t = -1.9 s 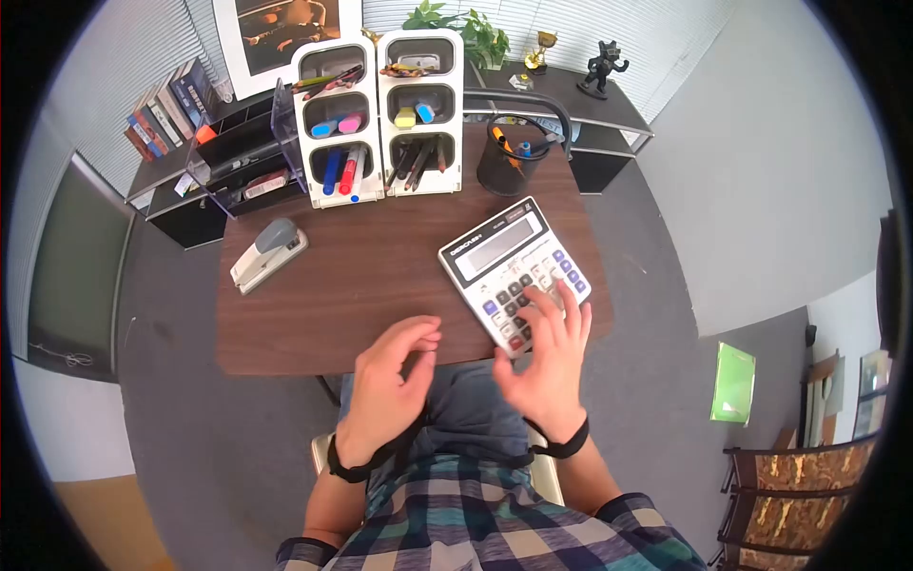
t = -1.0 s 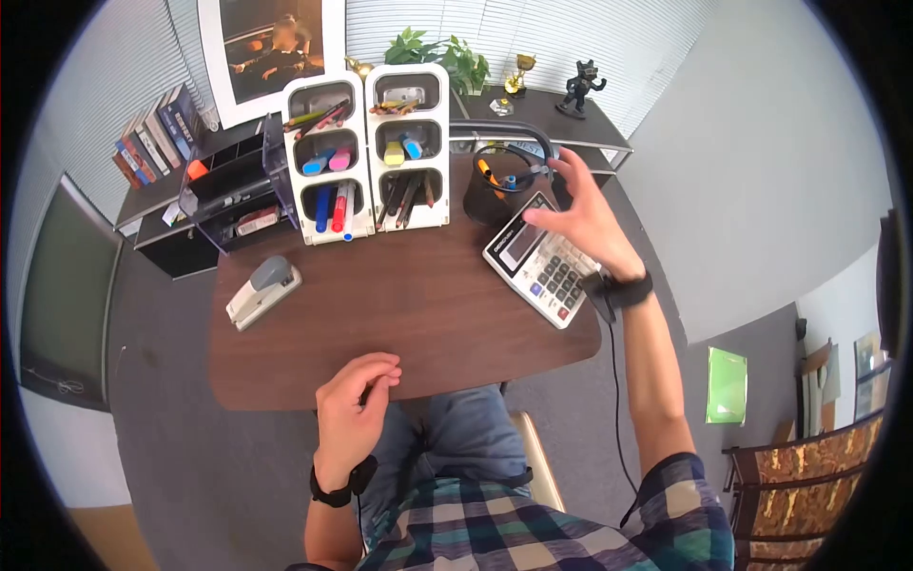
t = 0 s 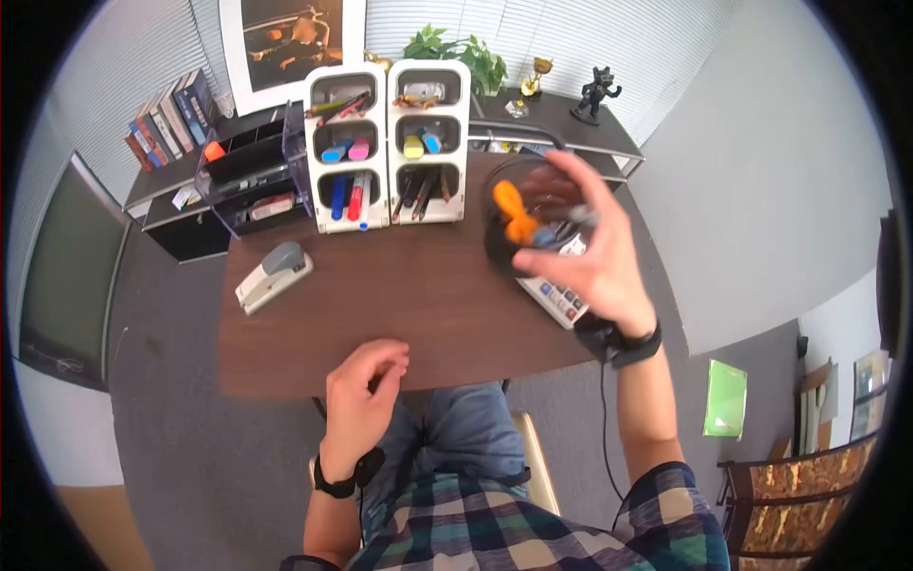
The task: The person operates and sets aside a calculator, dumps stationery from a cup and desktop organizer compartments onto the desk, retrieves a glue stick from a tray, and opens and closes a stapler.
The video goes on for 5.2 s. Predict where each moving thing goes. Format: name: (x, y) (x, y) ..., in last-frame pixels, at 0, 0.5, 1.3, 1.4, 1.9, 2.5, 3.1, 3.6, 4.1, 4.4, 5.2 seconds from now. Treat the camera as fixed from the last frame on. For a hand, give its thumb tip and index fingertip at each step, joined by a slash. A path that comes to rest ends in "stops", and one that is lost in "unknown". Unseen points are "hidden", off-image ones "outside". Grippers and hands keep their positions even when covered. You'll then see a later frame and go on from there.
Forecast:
black mesh pen cup: (531, 221) (419, 295) (470, 215) (493, 190) (526, 169) (503, 170) stops
orange scissors: (515, 214) (395, 307) (391, 296) stops
blue ballpoint pen: (544, 234) (372, 319) (359, 315) stops
bunch of red, blue and white markers: (351, 198) (351, 198) (351, 198) (351, 198) (351, 198) (351, 198) (351, 198) (358, 201) (353, 202) (335, 220) (343, 293)
bunch of dark pencils: (421, 193) (421, 193) (421, 193) (421, 193) (421, 193) (421, 193) (421, 193) (416, 192) (413, 189) (419, 185) (436, 264)
left hand: (395, 367)/(402, 348) (384, 343)/(353, 296) (373, 350)/(360, 312) (375, 352)/(367, 317) (378, 354)/(376, 327) (380, 354)/(376, 326) (347, 240)/(354, 184) (363, 223)/(373, 195) (347, 228)/(358, 199) (324, 246)/(326, 213) (321, 327)/(317, 302)
right hand: (517, 259)/(546, 158) (421, 316)/(394, 255) (501, 232)/(453, 181) (515, 223)/(494, 150) (517, 170)/(551, 130) (525, 204)/(539, 150) (437, 230)/(440, 173) (415, 219)/(411, 191) (411, 210)/(415, 193) (416, 211)/(419, 198) (422, 312)/(417, 286)

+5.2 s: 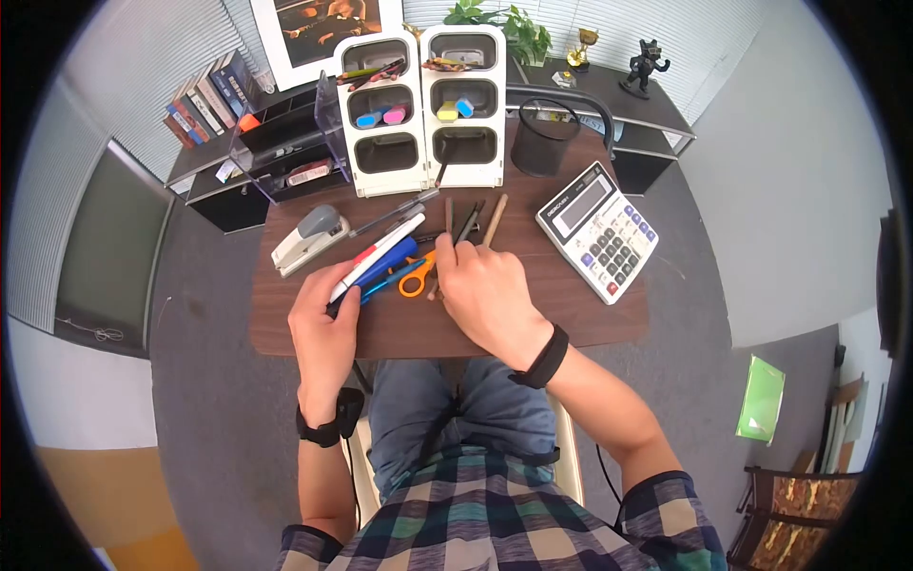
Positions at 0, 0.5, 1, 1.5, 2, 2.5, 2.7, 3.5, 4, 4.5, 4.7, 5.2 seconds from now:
bunch of dark pencils: (471, 228) (455, 250) (463, 259) stops
single dark pencil: (444, 164) (444, 164) (444, 164) (448, 161) (492, 234) (524, 237) (522, 246) (510, 285) stops
pink and blue highlighter pair: (381, 117) (381, 117) (381, 117) (381, 117) (381, 117) (381, 117) (381, 117) (385, 113) (357, 124) (386, 251) (376, 258) (350, 238)
yellow and blue highlighter pair: (455, 110) (455, 110) (455, 110) (455, 110) (455, 110) (455, 110) (455, 110) (457, 101) (534, 210) (514, 252) (507, 251) (497, 251)
left hand: (353, 290)/(349, 264) (350, 300)/(346, 269) (434, 348)/(439, 322) (432, 205)/(434, 171) (469, 283)/(476, 264) (501, 326)/(511, 299) (451, 286)/(460, 270) (379, 131)/(389, 111) (329, 168)/(338, 129) (353, 293)/(347, 271) (346, 292)/(335, 272) (302, 301)/(295, 291)
right hand: (456, 278)/(451, 251) (476, 277)/(455, 237) (493, 297)/(480, 276) (498, 284)/(495, 277) (503, 284)/(492, 255) (527, 286)/(512, 262) (519, 249)/(511, 211) (464, 131)/(452, 112) (535, 260)/(537, 231) (496, 311)/(505, 278) (491, 306)/(501, 276) (501, 299)/(502, 280)

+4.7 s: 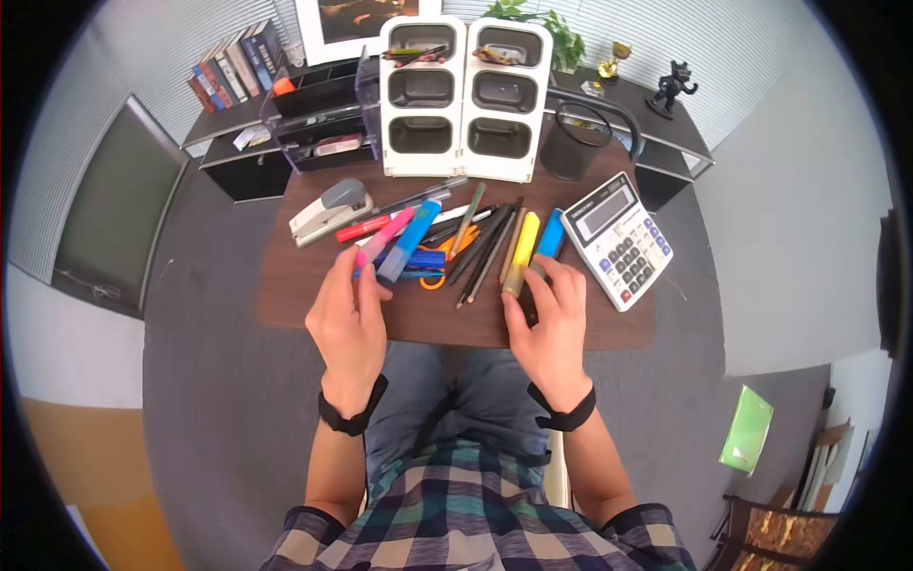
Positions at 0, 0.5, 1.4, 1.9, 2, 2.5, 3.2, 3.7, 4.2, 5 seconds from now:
pink and blue highlighter pair: (398, 238) (374, 216) stops
bunch of yellow, orange and purple colored pencils: (496, 56) (496, 56) (496, 56) (496, 56) (496, 56) (475, 56) (560, 104) (546, 189) (523, 199) (514, 212)
bunch of green and pink colored pencils: (417, 56) (417, 56) (417, 56) (417, 56) (417, 56) (442, 47) (440, 56) (430, 36) (442, 212) (474, 224)
left hand: (368, 267)/(358, 246) (318, 273)/(311, 262) (344, 260)/(343, 236) (404, 90)/(415, 39) (407, 74)/(424, 24) (427, 69)/(444, 57) (423, 72)/(440, 62) (409, 62)/(425, 43) (389, 252)/(393, 231) (439, 269)/(441, 239)
right hand: (510, 299)/(523, 270) (520, 293)/(524, 274) (527, 193)/(526, 168) (540, 71)/(536, 42) (530, 67)/(519, 31) (484, 62)/(484, 58) (554, 151)/(557, 106) (517, 238)/(519, 224) (500, 252)/(492, 227) (523, 296)/(526, 294)

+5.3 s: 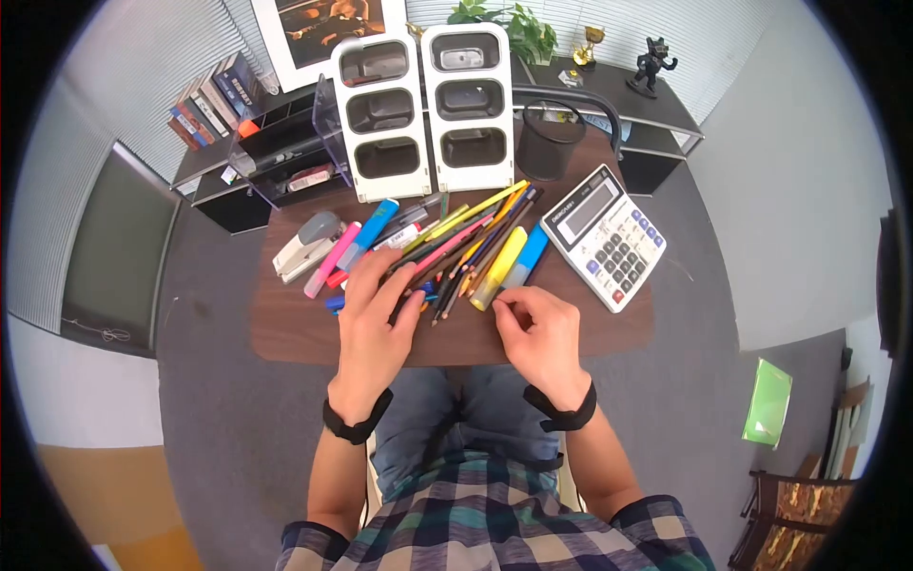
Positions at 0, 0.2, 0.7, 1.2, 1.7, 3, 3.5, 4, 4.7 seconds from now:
orange glue stick: (248, 128) (248, 128) (248, 128) (248, 128) (248, 128) (248, 128) (249, 127) (250, 126) (200, 136)
left hand: (412, 294)/(408, 266) (372, 255)/(369, 226) (356, 101)/(360, 61) (355, 89)/(361, 73) (365, 75)/(372, 62) (216, 182)/(216, 158) (243, 127)/(245, 114) (249, 121)/(250, 112) (153, 134)/(159, 116)
right hand: (500, 304)/(503, 299) (506, 284)/(508, 277) (474, 97)/(466, 72) (463, 88)/(458, 82) (465, 86)/(459, 83) (538, 293)/(537, 286) stops

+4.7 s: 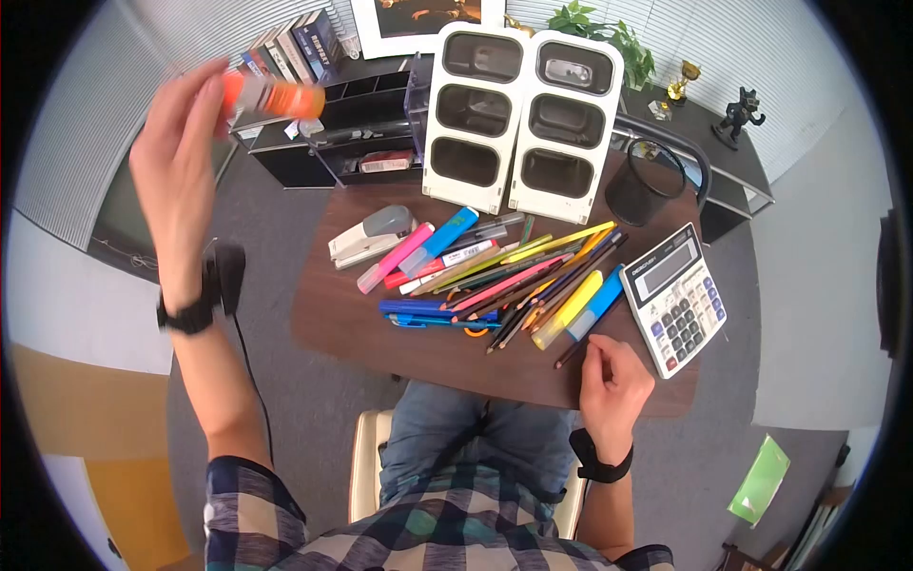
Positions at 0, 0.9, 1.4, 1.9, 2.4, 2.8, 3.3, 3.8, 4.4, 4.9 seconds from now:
gray and white stapler: (371, 236) (371, 236) (371, 236) (371, 236) (370, 227) (348, 227) (440, 373) (431, 385) (416, 383) (402, 389)
orange glue stick: (270, 98) (355, 309) stops
left hand: (211, 87)/(223, 66) (323, 329)/(322, 315) (330, 330)/(323, 304) (329, 271)/(323, 232) (365, 248)/(358, 232) (339, 256)/(333, 231) (429, 405)/(432, 357) (401, 396)/(408, 347) (400, 382)/(390, 324) (348, 349)/(381, 317)
right hand: (595, 346)/(594, 338) (591, 349)/(590, 342) (592, 348)/(591, 341) (590, 349)/(590, 342) (596, 353)/(595, 344) (587, 373)/(593, 349) (440, 403)/(442, 366) (458, 402)/(457, 374) (453, 404)/(456, 377) (427, 414)/(443, 389)

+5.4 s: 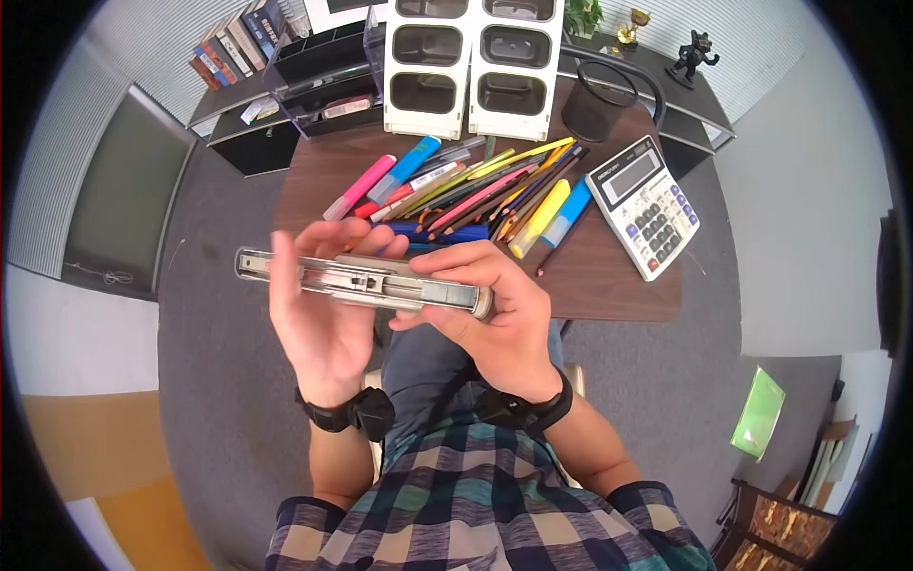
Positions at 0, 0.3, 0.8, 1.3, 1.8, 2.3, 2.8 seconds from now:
gray and white stapler: (374, 283) (359, 286) (285, 248) (252, 163) (312, 90) (277, 122) (259, 188)
left hand: (272, 240)/(328, 219) (287, 246)/(307, 228) (223, 221)/(227, 220) (243, 135)/(253, 128) (337, 106)/(339, 108) (291, 98)/(298, 100) (243, 160)/(255, 171)
right hand: (421, 313)/(429, 278) (407, 313)/(414, 280) (517, 292)/(511, 295) (592, 248)/(587, 272) (574, 250)/(577, 272) stops

